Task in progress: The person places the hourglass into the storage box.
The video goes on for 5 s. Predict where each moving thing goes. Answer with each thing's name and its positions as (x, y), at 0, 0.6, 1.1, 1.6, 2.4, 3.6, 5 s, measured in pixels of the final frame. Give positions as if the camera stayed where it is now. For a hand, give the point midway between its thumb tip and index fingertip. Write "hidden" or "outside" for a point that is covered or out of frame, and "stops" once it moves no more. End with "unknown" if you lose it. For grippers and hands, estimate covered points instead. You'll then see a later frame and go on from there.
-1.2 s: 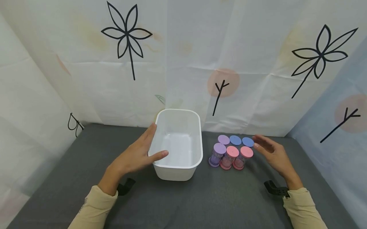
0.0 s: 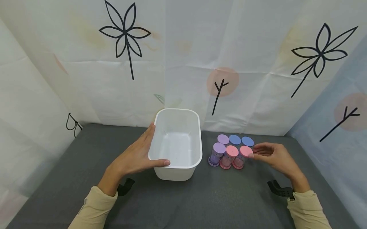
pink hourglass: (242, 157) (242, 157) (241, 158) (244, 155) (250, 149) (192, 107) (170, 128)
right hand: (252, 153) (244, 156) (243, 155) (246, 152) (252, 144) (191, 96) (162, 123)

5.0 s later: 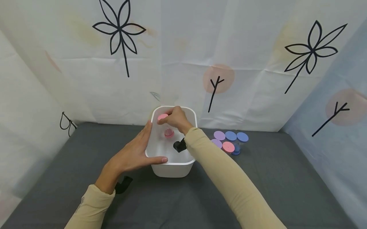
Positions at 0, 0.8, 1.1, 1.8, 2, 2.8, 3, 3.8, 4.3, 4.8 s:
right hand: (159, 121) (162, 124) (161, 124) (162, 119) (163, 114) (178, 109) (187, 112) (225, 128) (244, 131) (246, 133)

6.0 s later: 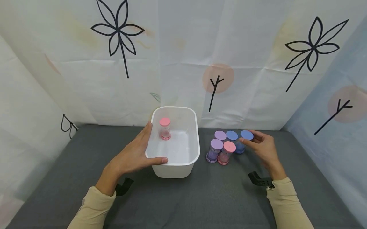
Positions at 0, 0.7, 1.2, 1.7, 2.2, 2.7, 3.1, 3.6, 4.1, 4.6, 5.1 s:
blue hourglass: (243, 142) (248, 136) (248, 132) (246, 126) (220, 118) (187, 119) (172, 120) (163, 122) (163, 128) (166, 135) (164, 140)
right hand: (243, 135) (249, 129) (249, 124) (246, 118) (219, 110) (183, 111) (165, 113) (158, 114) (155, 122) (158, 130) (161, 134)

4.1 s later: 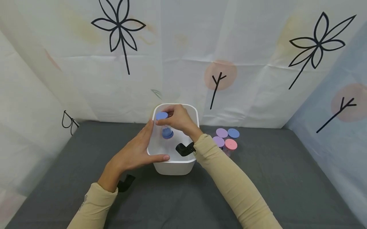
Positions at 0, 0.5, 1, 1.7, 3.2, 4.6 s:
blue hourglass: (165, 126) (167, 132) (165, 137) (165, 137) (166, 134) (166, 134)
right hand: (157, 119) (159, 127) (162, 132) (164, 135) (166, 129) (227, 129)

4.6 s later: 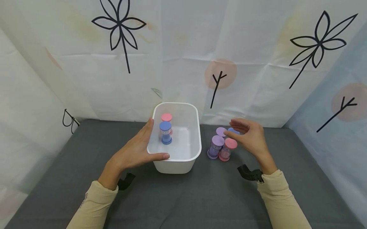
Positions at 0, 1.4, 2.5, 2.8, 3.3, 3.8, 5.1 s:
pink hourglass: (228, 149) (228, 149) (229, 150) (233, 147) (236, 141) (235, 141) (187, 118)
right hand: (227, 128) (231, 144) (229, 145) (235, 141) (239, 135) (238, 134) (185, 108)

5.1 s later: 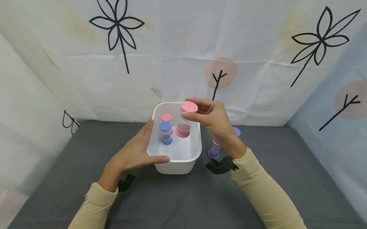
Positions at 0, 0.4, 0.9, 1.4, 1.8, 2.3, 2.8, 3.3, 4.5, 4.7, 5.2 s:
pink hourglass: (186, 119) (172, 116) (168, 129) (167, 137) (166, 142) (165, 147) (165, 147) (165, 146) stops
right hand: (184, 108) (168, 105) (162, 119) (159, 129) (158, 135) (159, 142) (161, 144) (162, 144) (164, 140) (164, 137) (169, 137)

